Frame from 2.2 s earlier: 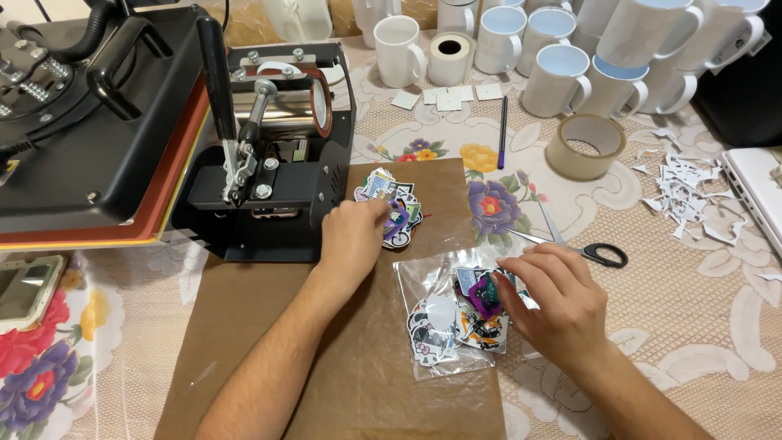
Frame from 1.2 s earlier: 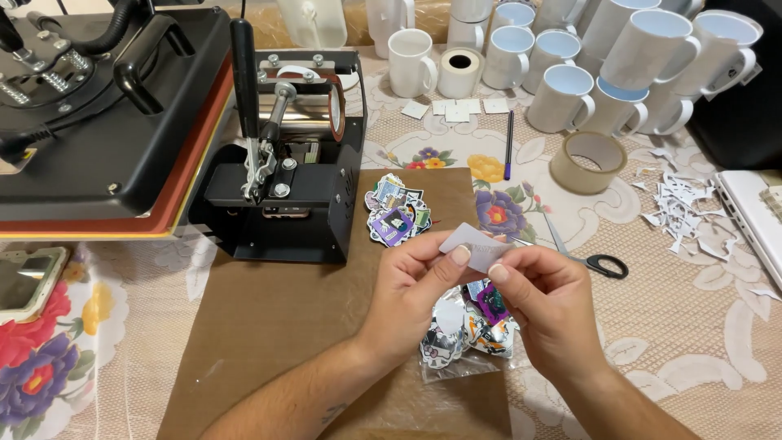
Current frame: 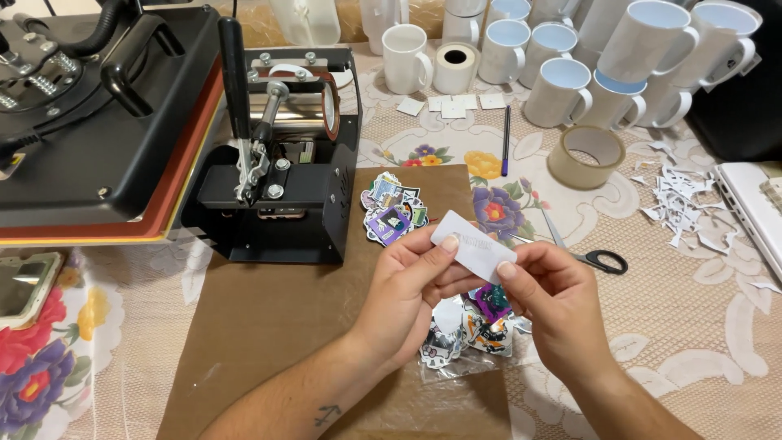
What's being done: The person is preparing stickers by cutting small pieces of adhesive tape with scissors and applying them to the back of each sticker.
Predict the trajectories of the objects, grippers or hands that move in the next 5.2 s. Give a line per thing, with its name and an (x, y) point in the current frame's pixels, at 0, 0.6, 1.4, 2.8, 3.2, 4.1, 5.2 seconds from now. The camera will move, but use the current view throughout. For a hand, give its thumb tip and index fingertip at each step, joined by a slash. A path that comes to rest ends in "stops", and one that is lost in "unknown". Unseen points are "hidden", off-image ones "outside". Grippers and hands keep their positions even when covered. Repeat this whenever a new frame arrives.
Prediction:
clear plastic sticker bag: (467, 328) (467, 328) (467, 328) (467, 328) (467, 328) (412, 305) (415, 301)
watermelon sticker with white rectangular back: (474, 247) (507, 269) (510, 306) (546, 323) (540, 331) (567, 290) (554, 305)
stack of colorful stickers: (490, 318) (490, 318) (500, 314) (537, 330) (533, 335) (564, 284) (547, 302)
left hand: (457, 243)/(476, 234) (471, 251)/(473, 227) (496, 374)/(500, 267) (521, 365)/(510, 315) (526, 347)/(518, 314) (515, 314)/(482, 300) (479, 292)/(480, 301)
right hand: (504, 269)/(505, 264) (533, 296)/(542, 298) (523, 340)/(521, 264) (531, 332)/(518, 305) (529, 347)/(524, 324) (549, 281)/(558, 268) (533, 302)/(535, 287)

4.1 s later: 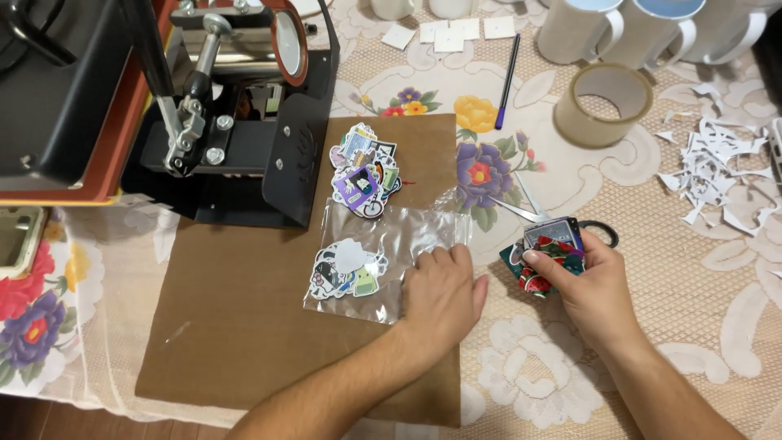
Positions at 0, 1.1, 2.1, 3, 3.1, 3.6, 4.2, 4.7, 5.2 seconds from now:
clear plastic sticker bag: (389, 264) (384, 264) (378, 261) (365, 274) (357, 274) (387, 288) (405, 287) stops
watermelon sticker with white rectangular back: (545, 265) (526, 280) (488, 301) (400, 277) (391, 264) (362, 288) stops
stack of colorful stickers: (545, 257) (521, 275) (479, 295) (399, 266) (392, 252) (366, 280) (374, 286) stops
left hand: (489, 283)/(456, 266) (446, 263)/(447, 272) (445, 266)/(435, 278) (468, 300)/(459, 304) (431, 293)/(437, 278) (360, 310)/(336, 249) (224, 259)/(229, 258) (159, 211)/(155, 199) (162, 212)/(157, 211)
right hand: (525, 255)/(539, 240) (504, 276)/(510, 259) (469, 295)/(472, 285) (415, 273)/(409, 232) (422, 273)/(412, 229) (408, 288)/(394, 250) (531, 256)/(515, 237) (560, 231)/(552, 221) (563, 230)/(555, 220)

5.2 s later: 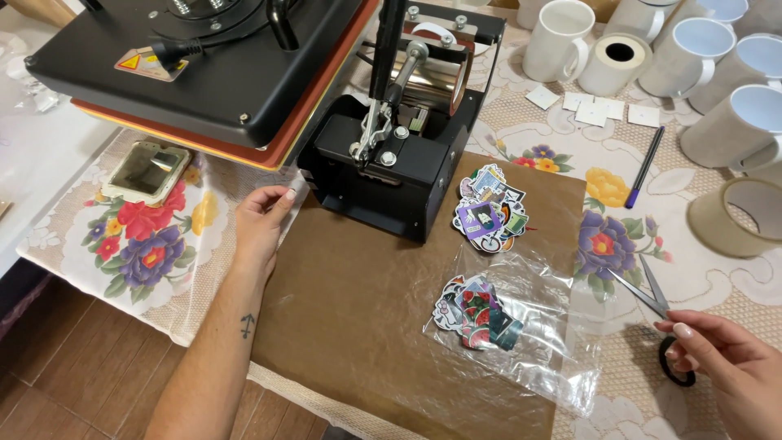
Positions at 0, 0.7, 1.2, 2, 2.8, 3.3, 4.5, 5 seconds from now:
black-handled scissors: (666, 314) (666, 314) (667, 316) (722, 407) (675, 380) (702, 386) (669, 334) (690, 313)
strip of clear adhesive tape: (293, 191) (397, 273) (557, 311) (650, 297) (649, 298) (639, 300) (595, 248) (548, 214)
left hand: (294, 192)/(289, 190) (397, 275)/(391, 272) (554, 310)/(543, 308) (634, 300)/(624, 293) (629, 297)/(609, 296) (627, 298)/(613, 297) (587, 260)/(580, 184) (538, 214)/(512, 120)
right hand: (681, 328)/(670, 315) (677, 356)/(689, 332) (665, 359)/(692, 318) outside/(652, 401) (584, 400)/(621, 405) (609, 366)/(648, 389) (641, 371)/(661, 333) (574, 277)/(552, 257)

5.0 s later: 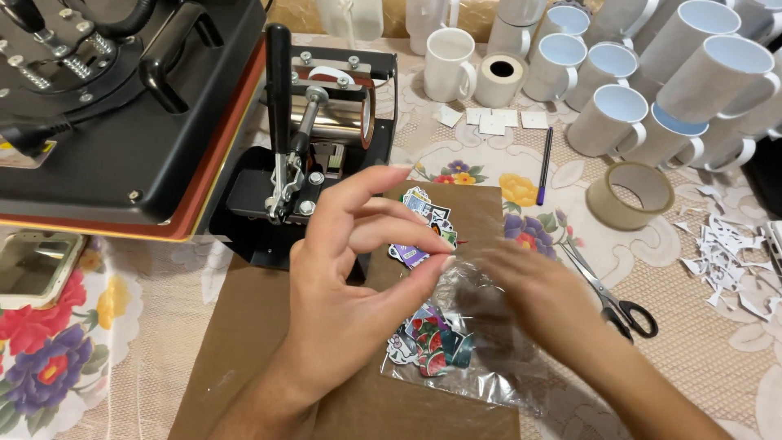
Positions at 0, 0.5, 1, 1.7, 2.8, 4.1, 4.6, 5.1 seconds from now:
black-handled scissors: (604, 297) (604, 297) (604, 297) (604, 297) (604, 297) (622, 377) (568, 356) (564, 358)
purple rectangular sticker: (412, 254) (405, 255) (482, 235) (509, 246) (515, 281) (504, 323) stops
strip of clear adhesive tape: (452, 253) (434, 256) (479, 270) (499, 261) hidden (535, 308) (546, 314) (544, 313)
left hand: (446, 252)/(399, 173) (429, 258)/(375, 171) (474, 270)/(442, 181) (496, 263)/(454, 191) (490, 267)/(424, 159) (526, 319)/(523, 311) stops
right hand: (506, 281)/(484, 266) (432, 265)/(425, 259) (494, 251)/(478, 231) (516, 280)/(490, 246) (534, 312)/(508, 285) (591, 416)/(578, 364) (507, 393)/(534, 386) (507, 378)/(534, 385)

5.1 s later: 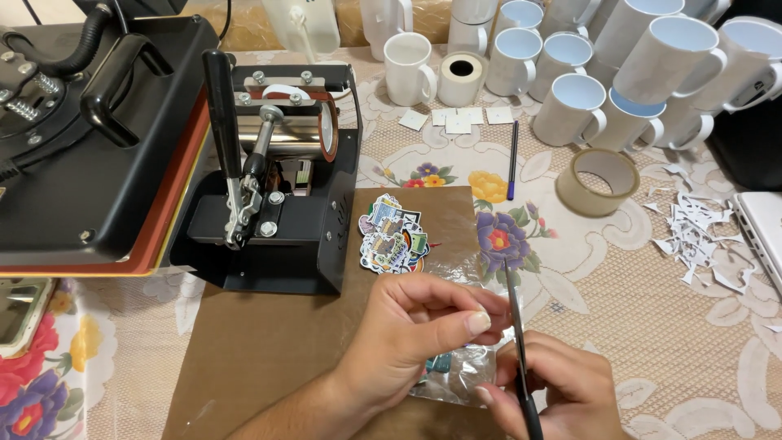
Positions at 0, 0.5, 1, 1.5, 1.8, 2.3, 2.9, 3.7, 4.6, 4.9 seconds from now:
black-handled scissors: (520, 361) (526, 339) (513, 347) (543, 293) (568, 280) stops
small die-cut sticker with white back: hidden hidden hidden hidden hidden hidden hidden (451, 238) (460, 259) (457, 261)
strip of clear adhesive tape: (499, 317) (440, 274) (462, 309) (420, 264) (423, 272) (385, 271) (341, 259) (441, 283) (452, 267) (454, 271)
left hand: (483, 324)/(485, 315) (445, 287)/(436, 252) (457, 312)/(452, 230) (416, 267)/(395, 199) (418, 266)/(408, 216) (380, 268)/(347, 220) (340, 258)/(286, 216) (435, 286)/(409, 219) (451, 274)/(430, 239) (453, 273)/(403, 203)
right hand: (474, 384)/(502, 388) (513, 345)/(527, 345) (536, 335)/(536, 332) (566, 325)/(551, 281) (574, 313)/(580, 275) (431, 264)/(417, 259) (392, 261)/(392, 265) (469, 252)/(474, 251) (474, 284)/(460, 249) (471, 293)/(461, 254)

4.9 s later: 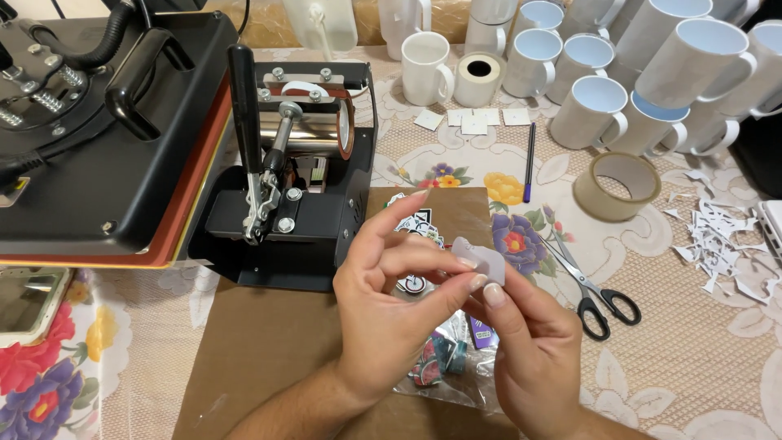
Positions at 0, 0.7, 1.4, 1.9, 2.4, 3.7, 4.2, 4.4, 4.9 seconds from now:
small die-cut sticker with white back: (479, 262) (481, 278) (488, 271) (486, 277) (490, 270) hidden hidden hidden hidden
left hand: (477, 273)/(427, 201) (476, 284)/(403, 186) (485, 300)/(414, 199) (481, 287)/(408, 199) (477, 278)/(409, 198) (463, 271)/(460, 268) (516, 336)/(512, 328) (524, 344)/(522, 338) (521, 330)/(522, 329)
right hand: (492, 294)/(482, 254) (497, 308)/(488, 274) (502, 300)/(497, 262) (496, 310)/(491, 273) (510, 295)/(499, 270) (500, 327)/(488, 302) (573, 329)/(562, 312) (556, 352)/(543, 329) (550, 343)/(553, 344)

